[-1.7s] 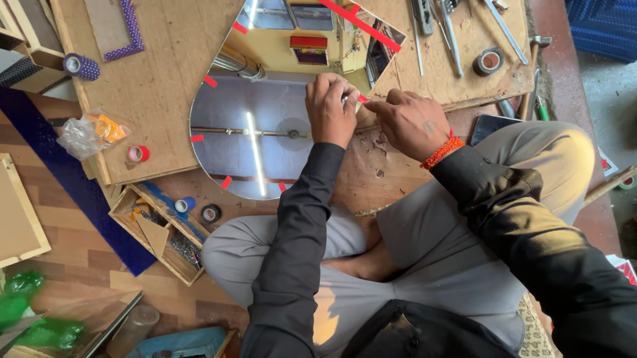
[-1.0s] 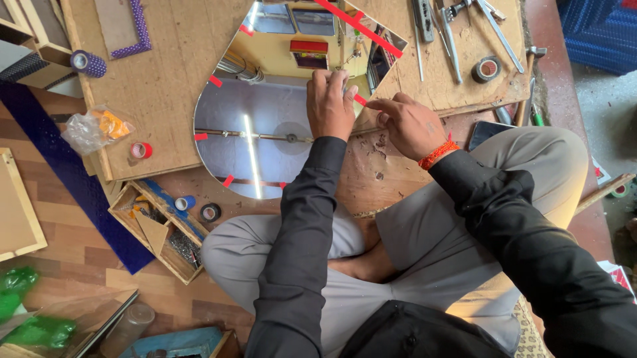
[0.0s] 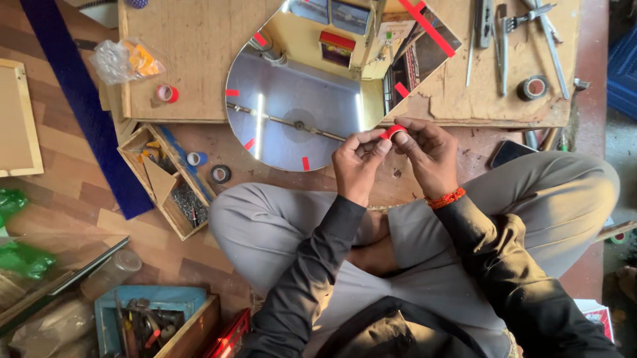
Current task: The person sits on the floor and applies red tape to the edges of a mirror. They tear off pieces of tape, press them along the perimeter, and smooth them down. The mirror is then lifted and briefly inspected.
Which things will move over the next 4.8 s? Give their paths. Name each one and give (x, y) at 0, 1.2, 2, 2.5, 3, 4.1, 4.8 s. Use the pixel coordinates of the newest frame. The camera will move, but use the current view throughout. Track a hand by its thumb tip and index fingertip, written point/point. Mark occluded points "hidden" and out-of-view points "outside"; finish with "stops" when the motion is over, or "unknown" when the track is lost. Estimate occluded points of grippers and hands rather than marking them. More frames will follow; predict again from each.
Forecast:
narrow red tape roll: (394, 132) hidden (383, 142) (397, 67) (384, 69) hidden hidden
left hand: (387, 142)/(384, 132) (341, 132)/(337, 110) (264, 77)/(261, 61) (295, 137)/(280, 126) (347, 143)/(336, 124) outside outside
right hand: (399, 135)/(399, 122) (364, 163)/(354, 150) (388, 140)/(383, 133) (404, 60)/(398, 58) (393, 65)/(386, 60) (413, 105)/(419, 97) (413, 100)/(414, 93)

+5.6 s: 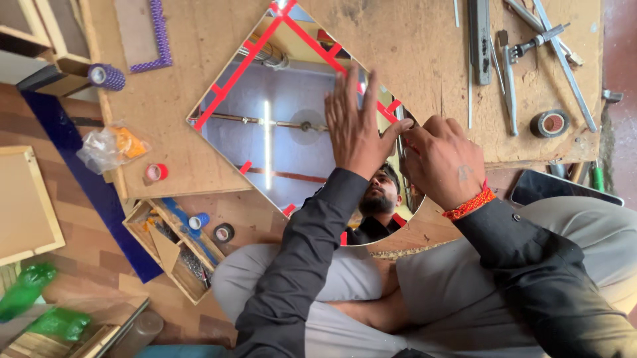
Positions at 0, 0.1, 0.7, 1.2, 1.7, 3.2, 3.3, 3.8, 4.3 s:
arch-shaped mirror: (309, 124) (310, 125) (301, 128) (318, 142) (312, 142) (308, 140) stops
narrow red tape roll: hidden (417, 148) (409, 117) (382, 63) hidden hidden hidden hidden hidden
left hand: (408, 124)/(370, 72) (395, 138)/(388, 101) (354, 225)/(366, 200) (428, 190)/(420, 159) (340, 64)/(331, 22) (395, 63)/(371, 14) (395, 64)/(374, 15) (400, 67)/(389, 15) (415, 83)/(413, 23)
right hand: (411, 152)/(408, 139) (412, 153)/(409, 141) (407, 113)/(401, 108) (374, 69)/(369, 61) (377, 68)/(369, 64) (451, 101)/(463, 100) (457, 108)/(468, 107) (458, 124)/(468, 123) (460, 150)/(470, 150)

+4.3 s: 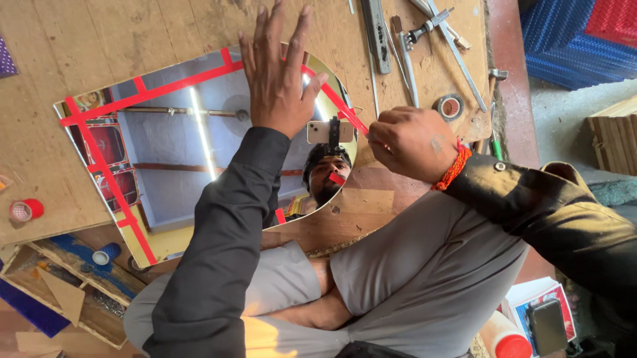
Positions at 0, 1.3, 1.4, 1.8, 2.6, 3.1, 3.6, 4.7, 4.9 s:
arch-shaped mirror: (209, 152) (205, 145) (204, 135) (223, 129) (228, 127) (226, 128) (220, 126) (203, 133) (207, 131)
narrow red tape roll: hidden hidden hidden outside hidden hidden (339, 73) (217, 14) (233, 15)
left hand: (323, 74)/(304, 11) (146, 229)/(120, 210) (162, 231)/(139, 216) (266, 255)/(244, 240) outside outside (280, 9)/outside (147, 187)/(107, 168) (144, 71)/(125, 49)
right hand: (373, 141)/(382, 141) (350, 118)/(352, 112) (343, 79)/(340, 69) outside (298, 2)/(299, 1) (323, 39)/(324, 36) (327, 72)/(330, 68) (220, 13)/(219, 0) (230, 14)/(226, 2)

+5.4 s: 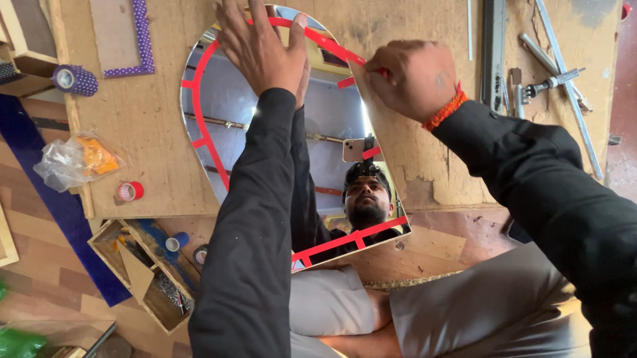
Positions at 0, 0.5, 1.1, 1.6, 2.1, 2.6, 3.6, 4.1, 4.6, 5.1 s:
arch-shaped mirror: (297, 139) (294, 142) (290, 139) (289, 150) (296, 145) (293, 157) (293, 163) (293, 154) (291, 169) (325, 135)
narrow red tape roll: (380, 74) (399, 131) (391, 199) hidden hidden hidden hidden hidden (482, 183) (482, 183)
left hand: (300, 18)/outside (317, 32)/outside (336, 58)/(308, 2) unknown
right hand: (371, 71)/(373, 71) (385, 129)/(389, 127) (380, 193)/(394, 194) (401, 258)/(406, 259) (401, 251)/(399, 244) (401, 251)/(397, 239) (405, 250)/(394, 224) (460, 188)/(457, 177) (404, 229)/(394, 206) (377, 243)/(370, 229)

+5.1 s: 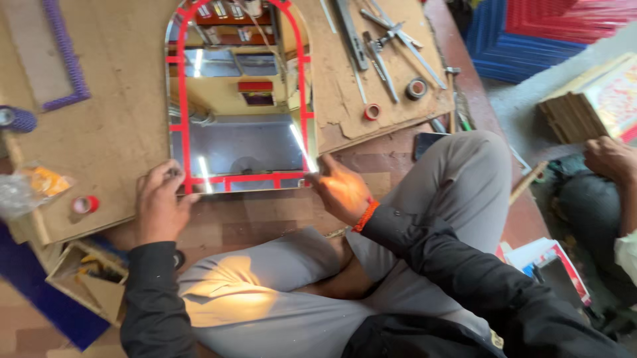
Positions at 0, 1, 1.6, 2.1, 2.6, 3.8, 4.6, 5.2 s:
arch-shaped mirror: (242, 97) (248, 136) stops
wide red tape roll: (86, 205) (86, 205) (284, 221) (386, 246) (410, 264) (410, 282) (421, 287) (434, 302)
left hand: (197, 199)/(184, 174) (114, 219)/(91, 219) (282, 242)/(276, 236) (404, 308)/(367, 272) (431, 312)/(413, 284) (435, 353)/(458, 348) (439, 341)/(421, 287) (424, 334)/(420, 323)
right hand: (316, 186)/(307, 176) (399, 123)/(396, 99) (310, 243)/(290, 218) (406, 267)/(387, 235) (431, 286)/(417, 253) (442, 316)/(431, 305) (446, 322)/(431, 309) (464, 302)/(443, 308)

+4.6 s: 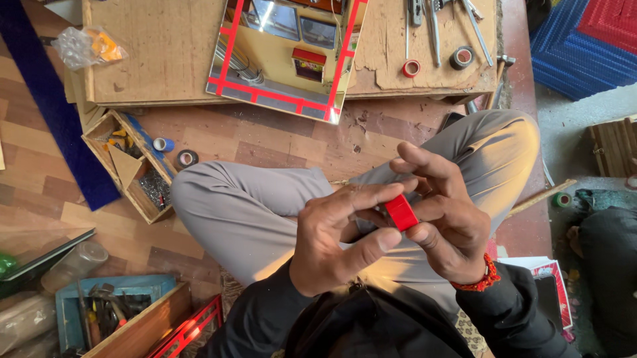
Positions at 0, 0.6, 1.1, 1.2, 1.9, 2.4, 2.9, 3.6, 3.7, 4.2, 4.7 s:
wide red tape roll: (399, 212) (407, 229) (413, 242) (413, 242) (397, 228) (343, 181) (343, 141) hidden hidden hidden hidden
left hand: (397, 240)/(397, 189) (385, 223)/(384, 209) (386, 264)/(377, 258) (386, 264)/(376, 257) (360, 228)/(363, 208) (324, 174)/(310, 176) (211, 106)/(206, 113) (212, 100)/(206, 104) stops
right hand: (410, 232)/(401, 225) (433, 224)/(413, 235) (434, 218)/(420, 244) (432, 217)/(418, 244) (414, 204)/(399, 231) (362, 172)/(347, 155) (339, 140)/(337, 138) (352, 136)/(338, 125) stops

